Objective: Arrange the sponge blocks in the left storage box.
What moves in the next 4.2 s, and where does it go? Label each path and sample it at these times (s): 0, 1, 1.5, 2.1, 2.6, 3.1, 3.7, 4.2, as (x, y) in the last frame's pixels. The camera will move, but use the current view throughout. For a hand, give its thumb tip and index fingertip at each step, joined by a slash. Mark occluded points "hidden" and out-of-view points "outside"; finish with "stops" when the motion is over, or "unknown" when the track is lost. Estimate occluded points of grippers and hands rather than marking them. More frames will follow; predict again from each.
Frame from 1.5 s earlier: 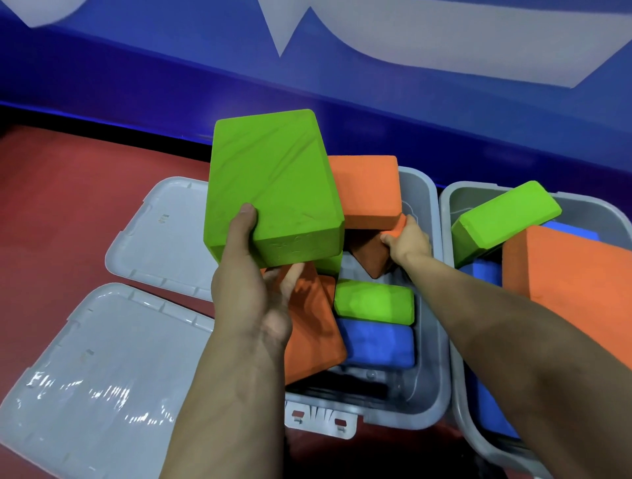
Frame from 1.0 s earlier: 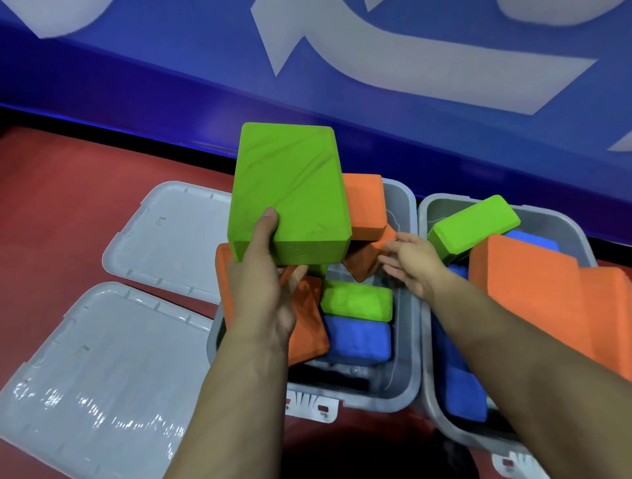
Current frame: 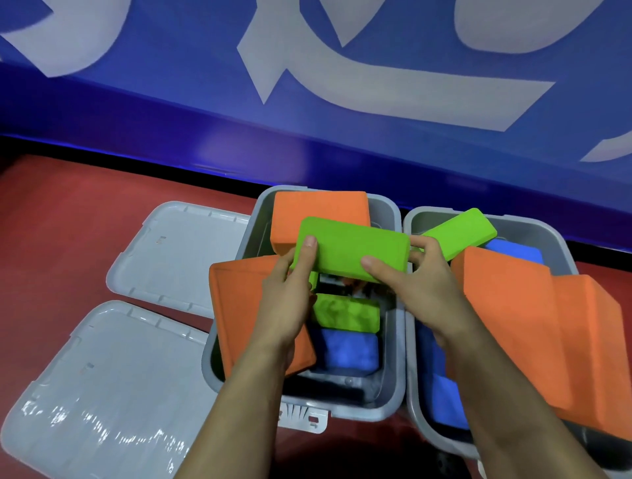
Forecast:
green sponge block: (353, 250) (359, 263) (351, 272) (356, 281) (353, 283) (342, 273) stops
orange sponge block: (320, 212) (320, 212) (320, 212) (320, 212) (320, 212) (322, 221) (323, 180) (300, 188)
left hand: (311, 235)/(324, 240) (339, 249)/(319, 267) (357, 297)/(332, 250) (346, 286)/(344, 260) (342, 264)/(336, 258) (303, 227)/(268, 234) (318, 190)/(267, 165) (275, 214)/(274, 153)
right hand: (365, 262)/(397, 237) (372, 255)/(399, 262) (367, 268)/(374, 268) (365, 272)/(382, 257) (366, 282)/(381, 255) (391, 277)/(400, 252) (385, 280)/(396, 246) (390, 284)/(400, 243)

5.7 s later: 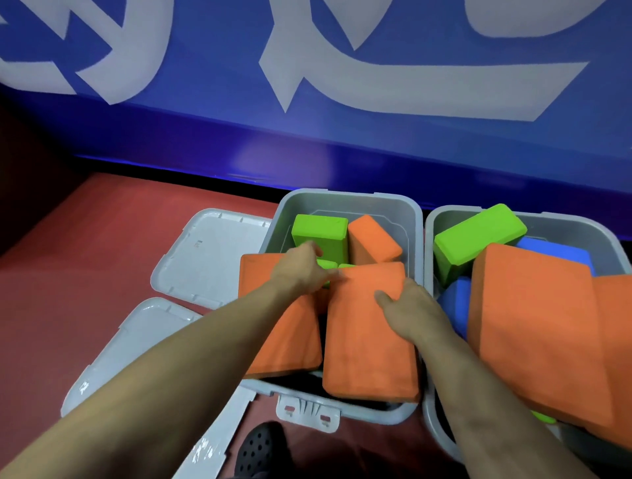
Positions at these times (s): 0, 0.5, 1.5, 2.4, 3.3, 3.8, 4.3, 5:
orange sponge block: (373, 242) (362, 234) (363, 242) (362, 240) (358, 233) (363, 239) (369, 244) (362, 250)
green sponge block: (320, 235) (327, 232) (315, 245) (314, 246) (311, 244) (308, 241) (313, 245) (315, 244)
left hand: (346, 275)/(318, 258) (327, 244)/(324, 214) (315, 255)/(316, 233) (321, 258)/(315, 240) (322, 262)/(318, 237) (321, 251)/(313, 234) (324, 258)/(319, 238) (324, 257)/(318, 240)
right hand: (378, 290)/(401, 283) (350, 245)/(370, 219) (356, 249)/(366, 216) (366, 249)/(355, 213) (363, 236)/(345, 203) (365, 239)/(355, 215) (357, 241)/(359, 227) (353, 252)/(356, 238)

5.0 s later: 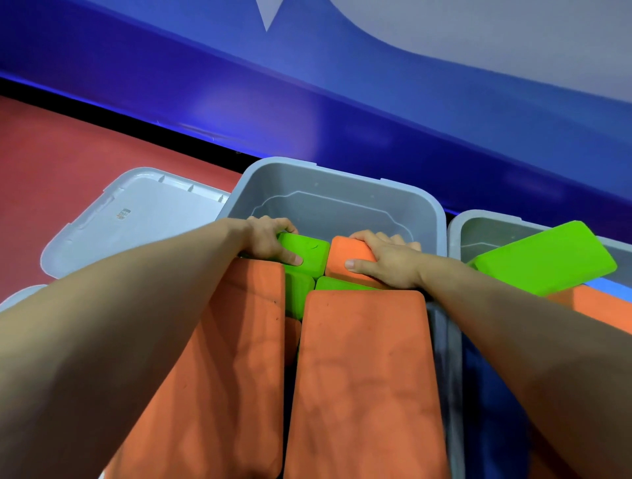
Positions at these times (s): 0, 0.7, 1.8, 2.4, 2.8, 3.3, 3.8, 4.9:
orange sponge block: (365, 387) (365, 387) (365, 387) (365, 387) (380, 408) (404, 183) (379, 181) (372, 233)
orange sponge block: (219, 375) (219, 375) (219, 375) (219, 375) (202, 376) (191, 321) (233, 272) (226, 264)
left hand: (301, 261)/(294, 234) (302, 274)/(300, 231) (313, 264)/(294, 235) (295, 232)/(276, 223) (258, 312)/(249, 252) (257, 255)/(239, 165) (288, 235)/(270, 156) (276, 210)/(257, 161)
right hand: (346, 260)/(349, 238) (338, 272)/(348, 240) (343, 265)/(346, 245) (340, 268)/(348, 262) (371, 337)/(390, 300) (380, 157)/(404, 73) (362, 181)/(373, 126) (345, 255)/(357, 227)

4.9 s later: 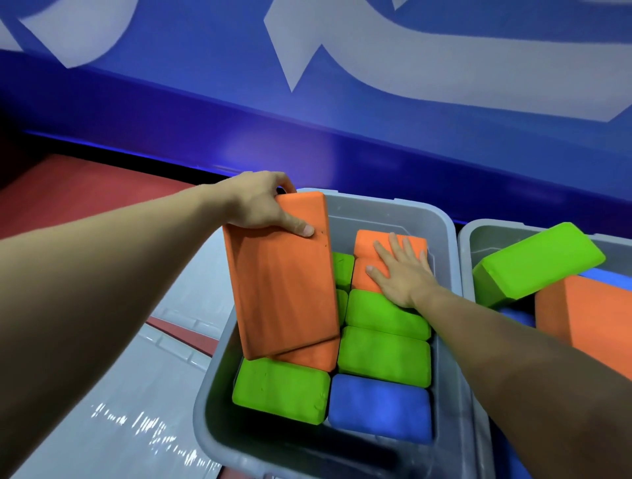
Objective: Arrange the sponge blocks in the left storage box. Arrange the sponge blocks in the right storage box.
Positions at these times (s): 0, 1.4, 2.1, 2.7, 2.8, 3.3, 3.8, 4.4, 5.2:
orange sponge block: (282, 276) (326, 221) (323, 235) stops
orange sponge block: (592, 331) (592, 331) (592, 331) (592, 331) (592, 331) (592, 331) (576, 363) (579, 367) (374, 331)
left hand: (317, 232)/(296, 196) (344, 242)/(343, 195) (348, 241)/(338, 217) (350, 277)/(338, 250) (364, 284)/(349, 258) (619, 464)/(526, 380) outside/(599, 419) outside/(597, 463) (367, 371)/(324, 366)
right hand: (369, 266)/(378, 241) (368, 264)/(381, 236) (367, 264)/(380, 236) (369, 282)/(381, 255) (382, 295)/(393, 263) outside outside outside outside

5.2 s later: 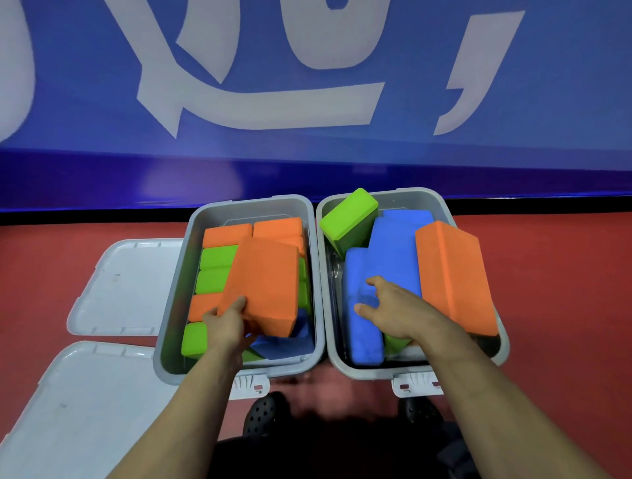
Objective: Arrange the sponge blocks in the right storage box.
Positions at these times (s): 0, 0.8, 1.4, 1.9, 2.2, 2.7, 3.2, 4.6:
orange sponge block: (263, 283) (264, 303) (264, 303) (264, 299) (293, 241) (361, 203) (362, 208) (362, 208)
orange sponge block: (455, 278) (453, 274) (451, 277) (445, 264) (442, 260) (442, 250) (444, 244) (443, 244)
green sponge block: (396, 342) (396, 342) (396, 342) (396, 342) (396, 342) (396, 342) (396, 342) (400, 320)
left hand: (242, 297)/(226, 307) (373, 293)/(350, 282) (354, 279)/(334, 280) (270, 312)/(257, 329) (286, 244)/(257, 266) (360, 212)/(336, 229) (361, 284)/(333, 282) (387, 337)/(346, 308)
right hand: (355, 304)/(369, 278) (420, 304)/(455, 287) (453, 286)/(442, 311) (437, 274)/(430, 301) (430, 270)/(430, 294) (431, 266)/(424, 284) (423, 273)/(425, 287) (381, 324)/(398, 316)

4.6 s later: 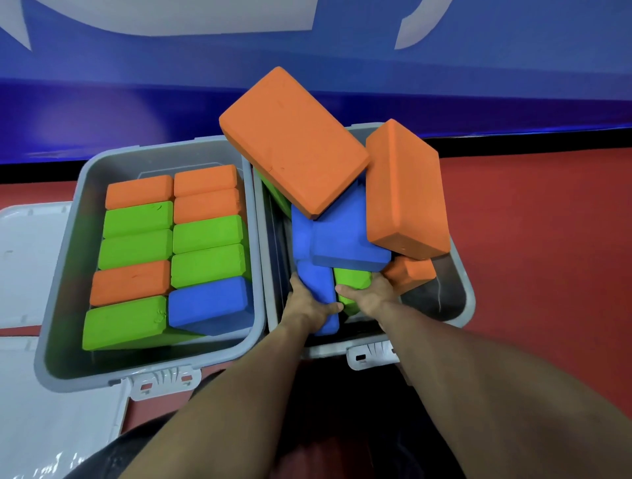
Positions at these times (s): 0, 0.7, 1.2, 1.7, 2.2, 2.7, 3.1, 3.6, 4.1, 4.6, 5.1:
orange sponge block: (406, 190) (416, 185) (412, 178) stops
blue sponge block: (346, 232) (358, 225) (351, 220) (338, 213) (329, 212) (323, 202) (324, 209) stops
orange sponge block: (410, 274) (410, 274) (410, 274) (410, 274) (410, 274) (403, 257) (403, 257) (386, 257) (390, 241) stops
green sponge block: (353, 286) (374, 280) (374, 280) (374, 280) (374, 280) (374, 280) (374, 280) (374, 280) (374, 280) (355, 266) (348, 267)
left hand: (342, 303)/(295, 273) (344, 240)/(318, 246) (326, 224)/(306, 229) (302, 214)/(285, 229) (320, 226)/(301, 227) (308, 217)/(293, 221) (296, 244)/(292, 237) (343, 303)/(308, 264) (339, 302)/(305, 262) (345, 311)/(295, 265) (339, 309)/(295, 262)
right hand: (335, 288)/(355, 276) (426, 219)/(384, 241) (433, 209)/(408, 223) (435, 205)/(407, 219) (401, 265)/(393, 254) (375, 268)/(391, 260) (349, 273)/(370, 254) (374, 276)/(401, 272) (385, 257)/(400, 252) (338, 274)/(365, 264) (335, 279)/(357, 265)

